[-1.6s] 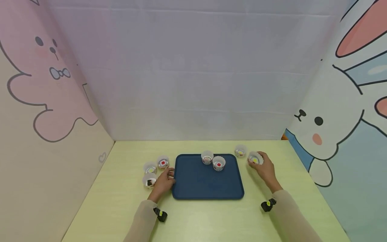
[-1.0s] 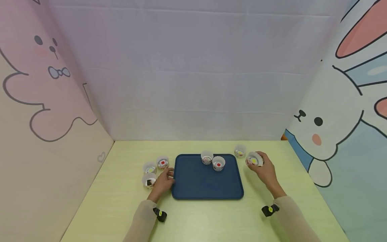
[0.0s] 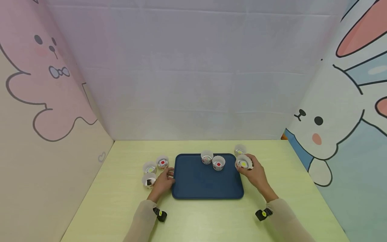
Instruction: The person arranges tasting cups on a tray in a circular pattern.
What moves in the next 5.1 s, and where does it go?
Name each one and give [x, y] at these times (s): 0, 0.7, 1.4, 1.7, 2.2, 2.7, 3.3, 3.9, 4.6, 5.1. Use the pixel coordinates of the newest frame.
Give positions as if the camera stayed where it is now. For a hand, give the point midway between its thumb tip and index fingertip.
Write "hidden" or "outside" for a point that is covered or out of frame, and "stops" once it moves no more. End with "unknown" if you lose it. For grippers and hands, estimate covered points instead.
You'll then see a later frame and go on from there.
white paper cup with yellow piece: [244, 163] [233, 169] [228, 173] [226, 174] [224, 174] stops
right hand: [240, 162] [230, 168] [226, 173] [224, 174] [223, 174] [222, 175] [227, 166] [232, 157] [241, 149] [243, 144]

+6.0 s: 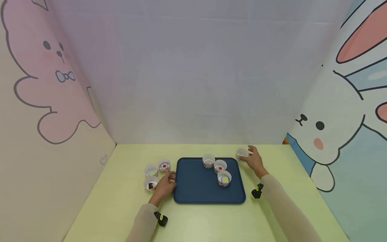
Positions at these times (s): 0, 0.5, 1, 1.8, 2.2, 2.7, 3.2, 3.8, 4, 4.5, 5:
white paper cup with yellow piece: [242, 155] [242, 155] [242, 155] [243, 154] [244, 154] [247, 154] [247, 154] [249, 154] [249, 155] [250, 158] [245, 162]
right hand: [244, 150] [242, 152] [241, 154] [241, 154] [242, 154] [245, 153] [245, 153] [247, 153] [247, 154] [248, 157] [242, 161]

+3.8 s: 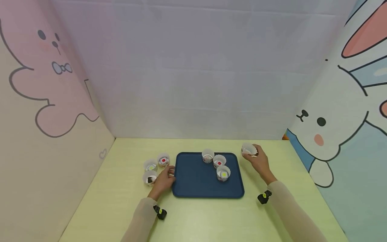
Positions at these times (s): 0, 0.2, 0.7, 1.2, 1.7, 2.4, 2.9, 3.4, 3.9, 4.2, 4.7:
white paper cup with yellow piece: [249, 150] [249, 151] [250, 154] [245, 158] [235, 167] [228, 178] [223, 184] [222, 187] [221, 187] [218, 185] [217, 184]
right hand: [247, 149] [247, 150] [248, 153] [242, 157] [232, 167] [224, 178] [220, 184] stops

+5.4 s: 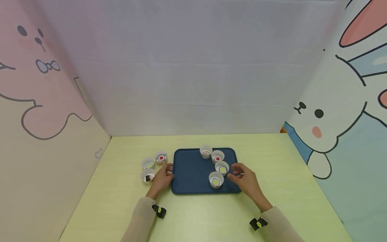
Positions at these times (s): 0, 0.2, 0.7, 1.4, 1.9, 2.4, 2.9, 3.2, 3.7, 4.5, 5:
left hand: [172, 170] [172, 170] [172, 170] [172, 170] [172, 170] [173, 170] [173, 170] [173, 168] [173, 163] [167, 159] [153, 160]
right hand: [229, 171] [234, 169] [239, 167] [239, 169] stops

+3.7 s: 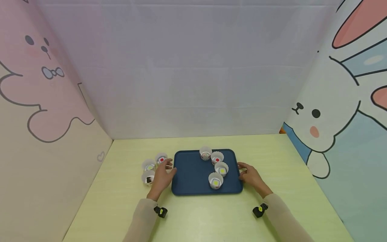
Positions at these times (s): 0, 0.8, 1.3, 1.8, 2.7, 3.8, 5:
left hand: [173, 164] [167, 160] [154, 161] [143, 166] [146, 177] [150, 178] [149, 179]

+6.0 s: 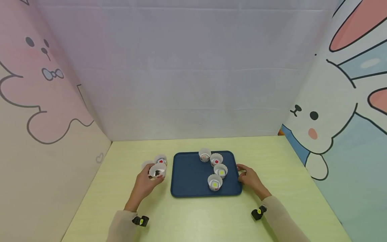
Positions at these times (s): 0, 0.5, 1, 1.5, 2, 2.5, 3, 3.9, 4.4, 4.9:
white paper cup with dark piece: [157, 171] [172, 171] [185, 171] [193, 175] [197, 179] [199, 179] stops
left hand: [159, 172] [173, 171] [186, 172] [194, 176] [198, 179] [199, 178] [200, 180] [192, 172] [185, 167] [173, 161]

